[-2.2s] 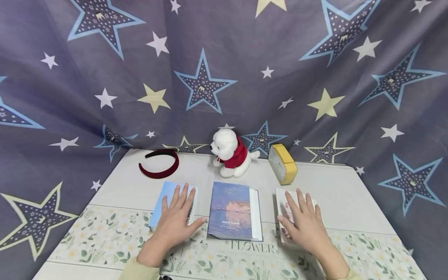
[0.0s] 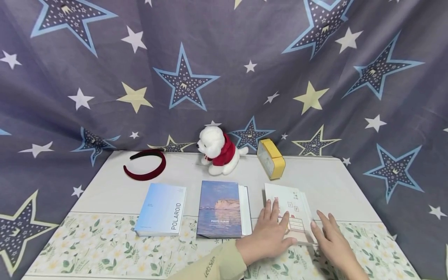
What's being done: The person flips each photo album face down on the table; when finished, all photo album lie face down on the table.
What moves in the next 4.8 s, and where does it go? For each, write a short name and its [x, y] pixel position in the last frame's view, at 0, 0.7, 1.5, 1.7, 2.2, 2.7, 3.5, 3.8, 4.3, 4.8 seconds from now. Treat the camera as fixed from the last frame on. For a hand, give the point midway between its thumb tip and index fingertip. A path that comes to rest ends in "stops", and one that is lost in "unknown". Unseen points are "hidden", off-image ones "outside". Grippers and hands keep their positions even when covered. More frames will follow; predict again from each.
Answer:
left hand: [288, 224] [283, 223] [280, 223] [280, 223] [280, 222] [279, 221] [282, 211] [283, 208] [281, 206] [277, 202]
right hand: [309, 216] [314, 209] [314, 212] [313, 213] [315, 210] [323, 208] [297, 207] [285, 208] [282, 209] [290, 210]

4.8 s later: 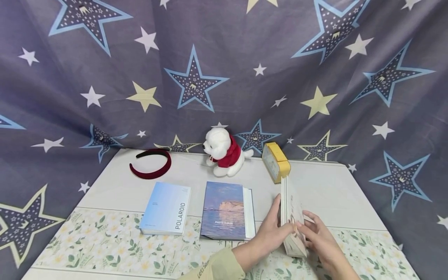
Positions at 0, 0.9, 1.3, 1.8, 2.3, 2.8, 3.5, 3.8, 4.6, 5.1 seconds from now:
left hand: [283, 205] [277, 219] [276, 223] [277, 227] [275, 229] [274, 228] [258, 219] [246, 215] [226, 214] [225, 214]
right hand: [295, 214] [307, 212] [307, 212] [306, 214] [306, 216] [303, 213] [288, 208] [277, 207] [252, 212] [243, 217]

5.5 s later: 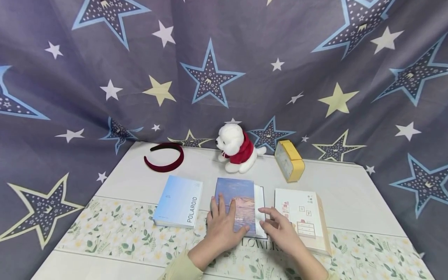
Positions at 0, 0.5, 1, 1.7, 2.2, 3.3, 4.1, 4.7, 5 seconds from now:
purple photo album with seaside cliff painting: [235, 206] [235, 206] [237, 206] [243, 204] [248, 201] [245, 201] [242, 201] [238, 204] [237, 205]
left hand: [237, 211] [236, 211] [238, 209] [246, 206] [249, 205] [229, 197] [221, 196] [219, 204] [218, 204]
right hand: [254, 214] [262, 211] [269, 206] [260, 206] [250, 209] [248, 209] stops

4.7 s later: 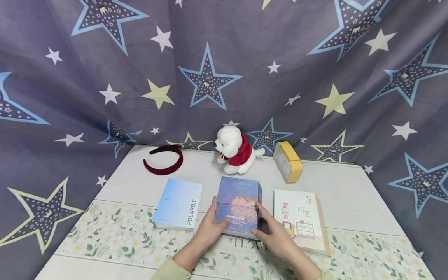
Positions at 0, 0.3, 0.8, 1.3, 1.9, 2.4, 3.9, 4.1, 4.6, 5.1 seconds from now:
left hand: [218, 205] [218, 206] [215, 209] [215, 209] [187, 197] [176, 198] [174, 200] [174, 200] [175, 200] [178, 202]
right hand: [249, 213] [248, 213] [246, 214] [242, 210] [224, 210] [203, 212] [186, 211] [189, 209] [190, 207] [192, 205]

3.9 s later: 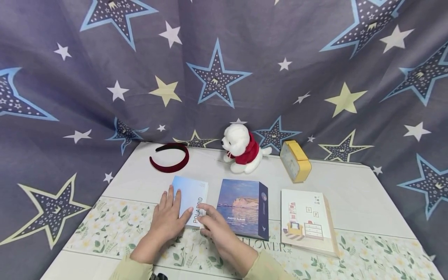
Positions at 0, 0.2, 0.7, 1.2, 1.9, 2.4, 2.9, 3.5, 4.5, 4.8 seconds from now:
light blue Polaroid photo album: [185, 201] [185, 201] [186, 201] [188, 201] [190, 200] [194, 200] [193, 198] [193, 197] [189, 202] [188, 202]
left hand: [181, 199] [181, 198] [183, 198] [185, 201] [187, 201] [189, 200] [192, 199] [192, 197] [180, 195] [177, 195]
right hand: [194, 209] [197, 207] [198, 206] [200, 204] [202, 203] [209, 201] [206, 202] [196, 205] [190, 211] [189, 212]

